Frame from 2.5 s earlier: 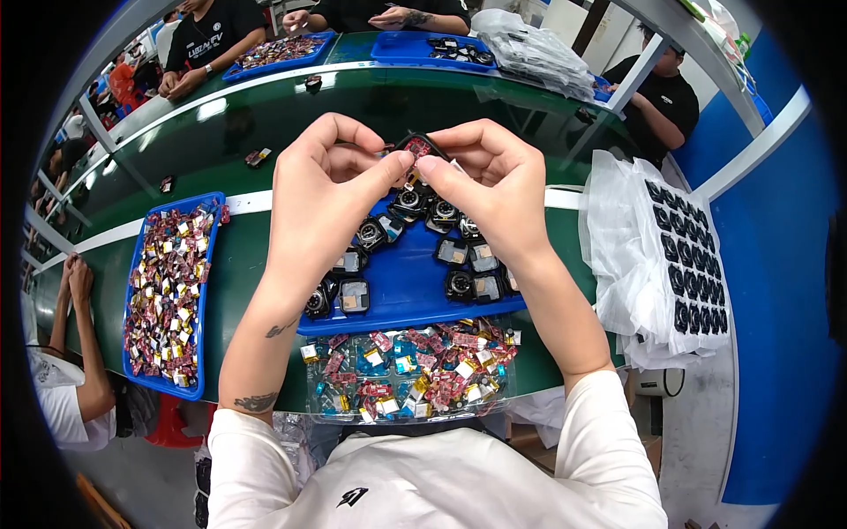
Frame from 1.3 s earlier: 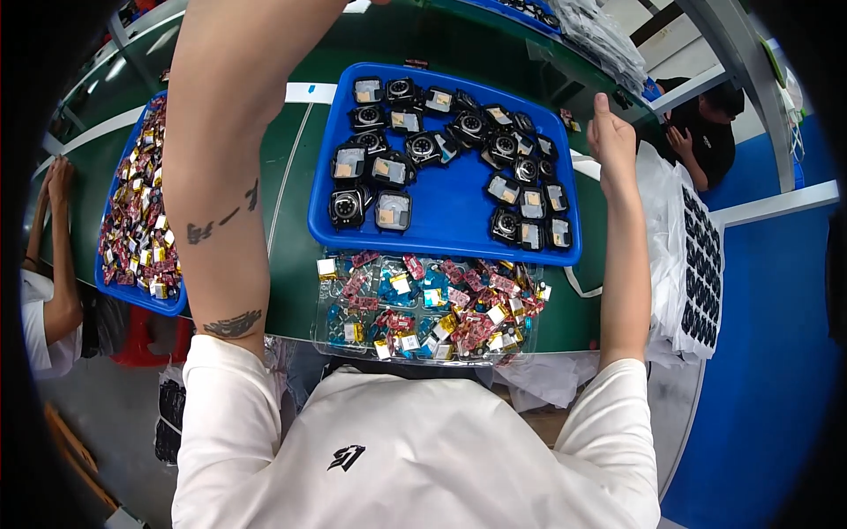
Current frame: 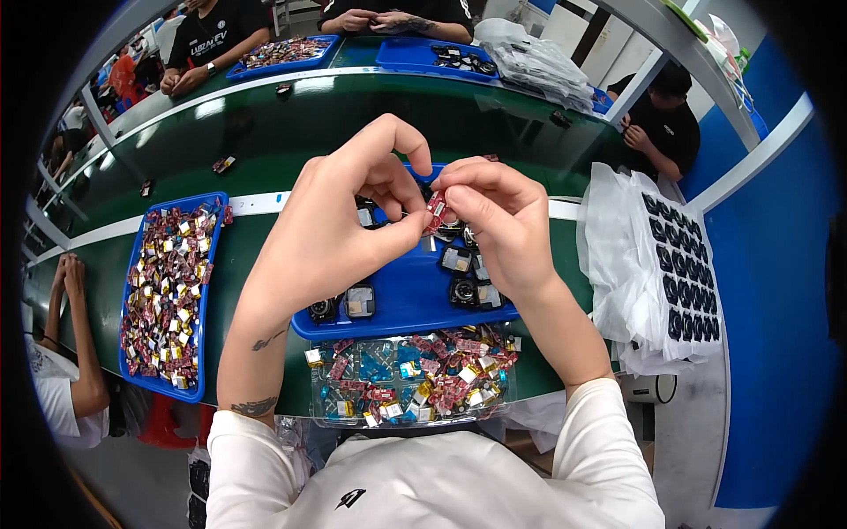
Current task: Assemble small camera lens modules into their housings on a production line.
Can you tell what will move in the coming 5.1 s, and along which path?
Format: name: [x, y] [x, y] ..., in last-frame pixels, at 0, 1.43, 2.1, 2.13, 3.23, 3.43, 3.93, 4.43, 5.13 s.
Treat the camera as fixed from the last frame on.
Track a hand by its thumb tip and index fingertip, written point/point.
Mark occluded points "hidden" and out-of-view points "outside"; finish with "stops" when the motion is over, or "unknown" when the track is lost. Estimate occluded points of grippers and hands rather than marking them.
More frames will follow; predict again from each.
red circuit board with battery: [437, 212] [403, 194] [332, 141] [326, 140] [350, 170] [348, 177] [371, 184] [368, 186] [372, 179]
black square housing: hidden hidden hidden hidden [442, 223] [442, 163] [429, 177] [422, 185] [421, 180]
left hand: [424, 215]/[420, 181] [426, 205]/[420, 194] [374, 141]/[372, 142] [364, 130]/[363, 133] [406, 171]/[399, 170] [402, 171]/[395, 177] [404, 178]/[395, 182] [399, 178]/[391, 184] [404, 172]/[399, 175]
right hand: [449, 201]/[443, 177] [463, 173]/[458, 185] [430, 255]/[424, 243] [434, 260]/[424, 246] [445, 222]/[439, 216] [436, 163]/[431, 134] [426, 176]/[416, 151] [415, 187]/[405, 165] [425, 173]/[413, 154]

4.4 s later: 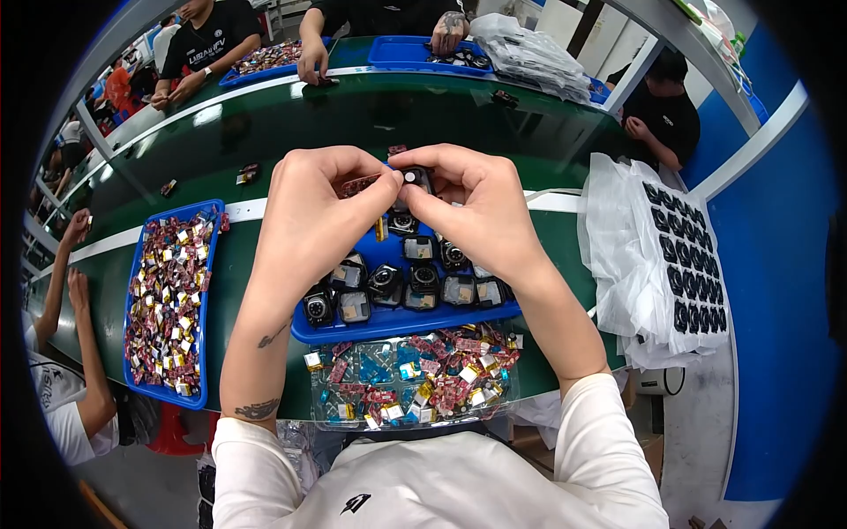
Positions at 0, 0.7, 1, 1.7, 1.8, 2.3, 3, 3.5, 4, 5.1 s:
red circuit board with battery: [360, 185] [363, 178] [399, 162] [420, 147] [420, 158] [515, 168] hidden hidden hidden hidden
black square housing: [414, 183] [413, 177] [426, 167] [425, 150] [428, 154] [517, 163] hidden hidden hidden hidden
red circuit board with battery: hidden hidden hidden hidden hidden hidden hidden [343, 367] [427, 188] [378, 184]
left hand: [390, 176]/[384, 183] [395, 170]/[390, 173] [401, 168]/[390, 168] [407, 149]/[376, 163] [388, 142]/[361, 157] [321, 105]/[309, 139] [373, 121]/[352, 178] [410, 153]/[378, 196] [393, 190]/[391, 199] [414, 196]/[409, 181]
right hand: [407, 185]/[397, 162] [416, 170]/[403, 151] [439, 153]/[428, 133] [433, 153]/[435, 134] [439, 145]/[437, 124] [521, 158]/[522, 156] [375, 410]/[368, 384] [364, 371]/[356, 362] [441, 192]/[447, 164] [440, 196]/[431, 181]

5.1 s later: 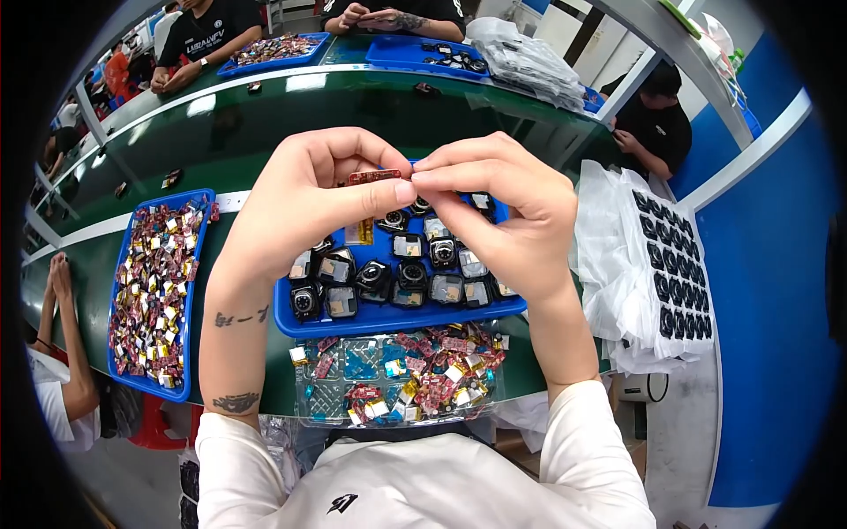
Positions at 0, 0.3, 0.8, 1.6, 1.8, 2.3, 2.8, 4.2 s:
red circuit board with battery: [375, 177] [354, 164] [356, 157] [341, 153] [349, 166] [356, 164] [359, 174] [379, 185]
black square housing: [412, 275] [412, 275] [412, 275] [412, 275] [412, 275] [391, 235] [429, 178] [419, 182]
left hand: [410, 190]/[406, 176] [404, 171]/[396, 172] [405, 162]/[401, 164] [381, 164]/[382, 166] [396, 176]/[392, 178] [398, 178]/[391, 180] [397, 174]/[392, 175] [402, 179]/[396, 174]
right hand: [436, 191]/[428, 176] [443, 178]/[443, 156] [439, 173]/[438, 173] [424, 186]/[431, 183] [414, 236]/[390, 195] [408, 230]/[395, 212] [415, 184]/[403, 153] [422, 176]/[397, 148]

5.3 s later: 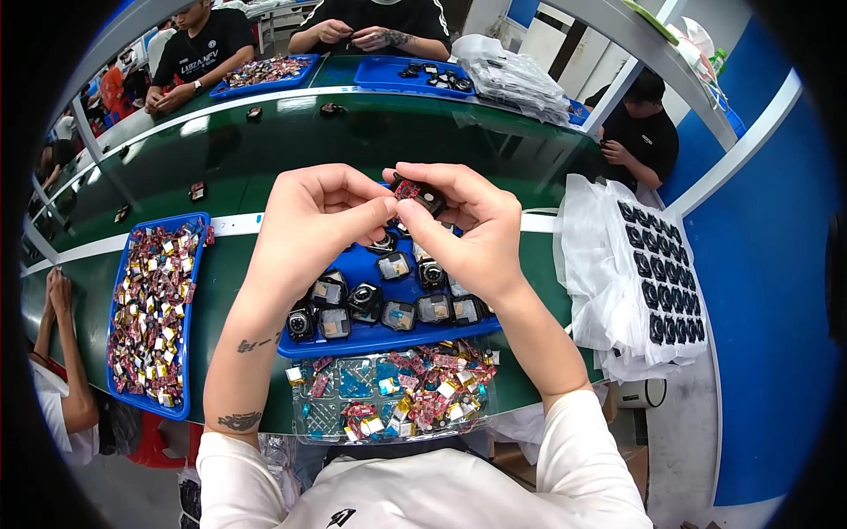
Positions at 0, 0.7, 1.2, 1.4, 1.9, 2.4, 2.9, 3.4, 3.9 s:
red circuit board with battery: [408, 192] [484, 180] [445, 185] stops
black square housing: [420, 197] [488, 178] [445, 186] stops
red circuit board with battery: hidden hidden [317, 386] [315, 386] [384, 240] [410, 227] [401, 238] [402, 220] [400, 229]
left hand: [392, 200]/[387, 199] [265, 111]/[268, 159] [317, 126]/[313, 175] [327, 128]/[321, 179] [358, 184]/[343, 189] [391, 240]/[397, 214] [392, 233]/[384, 231] [387, 233]/[381, 217] [394, 240]/[396, 213]
right hand: [407, 204]/[401, 171] [486, 171]/[486, 174] [364, 317]/[359, 303] [336, 375]/[331, 360] [391, 226]/[382, 221] [421, 227]/[414, 212] [413, 246]/[413, 226] [417, 227]/[409, 213] [420, 227]/[423, 208]

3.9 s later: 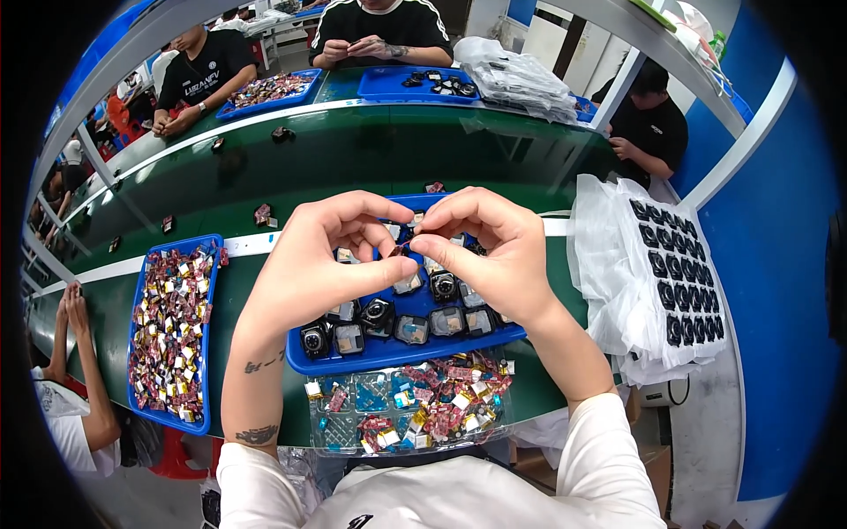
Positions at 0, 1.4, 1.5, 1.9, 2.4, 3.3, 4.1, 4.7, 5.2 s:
red circuit board with battery: [404, 247] [362, 227] [357, 227] [353, 222] [369, 238] [367, 240] [424, 222] [458, 175] [491, 178]
black square housing: [377, 315] [377, 315] [377, 315] [386, 313] [409, 233] [406, 243] [436, 223] [461, 174] [495, 178]
left hand: [400, 257]/[402, 230] [391, 231]/[383, 234] [390, 232]/[383, 236] [382, 223]/[377, 225] [389, 235]/[381, 238] [390, 229]/[381, 231] [418, 232]/[412, 230] [306, 158]/[284, 202] [298, 138]/[303, 184]
right hand: [425, 243]/[427, 224] [430, 284]/[405, 262] [424, 284]/[385, 256] [399, 319]/[390, 300] [406, 240]/[393, 219] [406, 234]/[392, 214] [436, 221]/[439, 204] [468, 170]/[469, 164] [493, 177]/[497, 180]

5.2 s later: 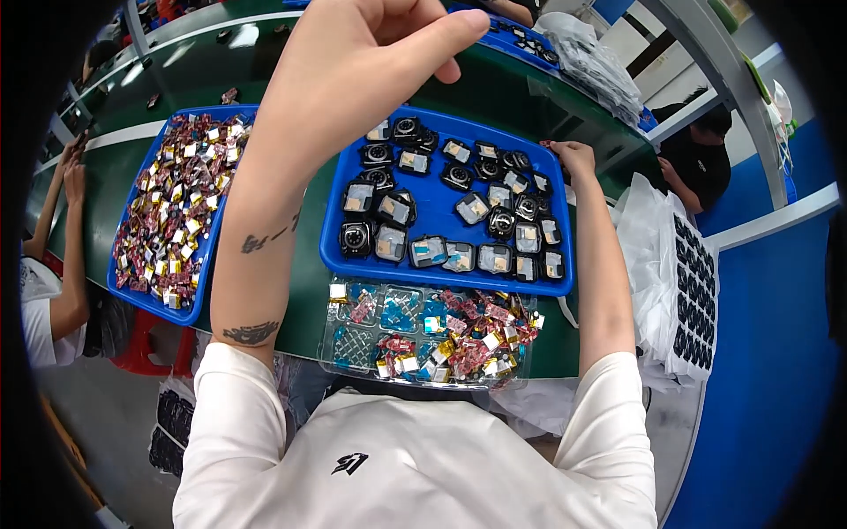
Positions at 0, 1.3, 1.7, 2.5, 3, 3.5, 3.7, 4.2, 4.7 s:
red circuit board with battery: [547, 144] [541, 126] stops
black square housing: [551, 145] [540, 128] [540, 128] [540, 128] [540, 128] [540, 128] hidden hidden hidden
red circuit board with battery: [363, 305] [487, 191] [562, 152] [504, 145] [481, 134] [472, 124] [484, 114] [486, 117] [473, 91]
black square housing: [427, 253] [427, 253] [427, 253] [427, 253] [427, 253] [427, 253] [427, 253] [430, 256] [520, 173]
left hand: [488, 17]/[460, 62] [520, 136]/[494, 137] [515, 165]/[515, 153] [511, 153]/[504, 145] [510, 151]/[501, 148] [522, 141]/[512, 138] [520, 132]/[508, 129] [526, 137]/[512, 134] [513, 106]/[499, 107]
right hand: [551, 144]/[553, 149] [478, 199]/[486, 184] [549, 164]/[554, 156] [543, 157]/[540, 139] [553, 155]/[553, 141] [499, 153]/[508, 144] [461, 208]/[466, 208] [433, 261]/[418, 235] [527, 153]/[503, 141]

